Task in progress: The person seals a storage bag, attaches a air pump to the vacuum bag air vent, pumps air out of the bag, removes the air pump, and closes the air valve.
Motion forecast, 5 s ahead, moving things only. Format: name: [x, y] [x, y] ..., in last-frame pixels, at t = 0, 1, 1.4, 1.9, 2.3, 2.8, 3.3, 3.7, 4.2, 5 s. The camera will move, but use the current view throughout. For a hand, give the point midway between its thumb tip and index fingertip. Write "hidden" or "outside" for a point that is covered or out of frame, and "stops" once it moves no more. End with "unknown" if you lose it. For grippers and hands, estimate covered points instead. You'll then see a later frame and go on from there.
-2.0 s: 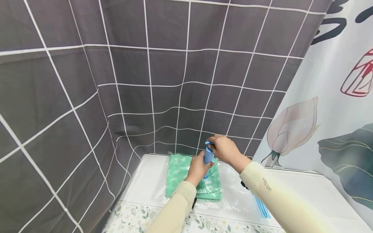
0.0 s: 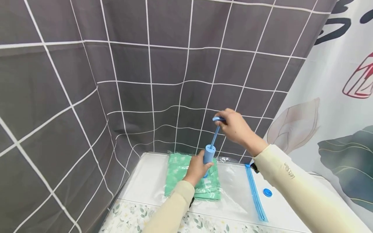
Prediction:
right hand: [218, 122] [212, 142] [220, 119] [215, 130] [212, 145] [218, 126] [217, 126] [211, 145] [218, 127] [211, 145]

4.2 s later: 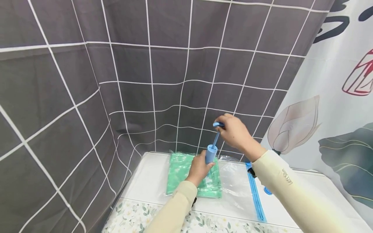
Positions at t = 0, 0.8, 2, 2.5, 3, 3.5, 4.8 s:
left hand: [214, 158] [214, 158] [213, 159] [214, 159] [214, 161] [213, 160] [204, 161]
right hand: [218, 126] [212, 144] [215, 134] [212, 144] [215, 131] [214, 133] [212, 144]

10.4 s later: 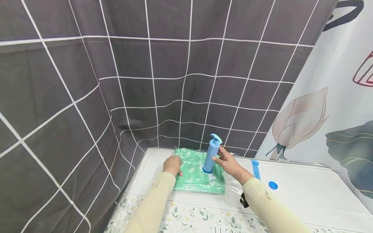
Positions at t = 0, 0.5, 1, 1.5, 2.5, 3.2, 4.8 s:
light blue hand air pump: [212, 155] [212, 155] [212, 157] [211, 156] [211, 155] [249, 150] [295, 186]
right hand: [214, 151] [215, 150] [214, 152] [213, 152] [212, 156] [254, 154] [290, 179]

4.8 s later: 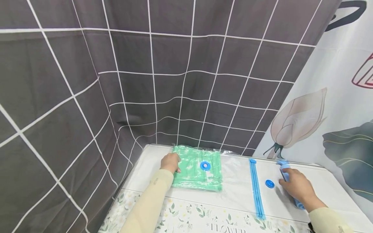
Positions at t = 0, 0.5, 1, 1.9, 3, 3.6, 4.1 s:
round blue valve cap: [270, 184] [268, 183] [263, 177] [207, 164] [205, 166] stops
right hand: [286, 177] [272, 186] [262, 178] [208, 164] [208, 167] [207, 168] [205, 169]

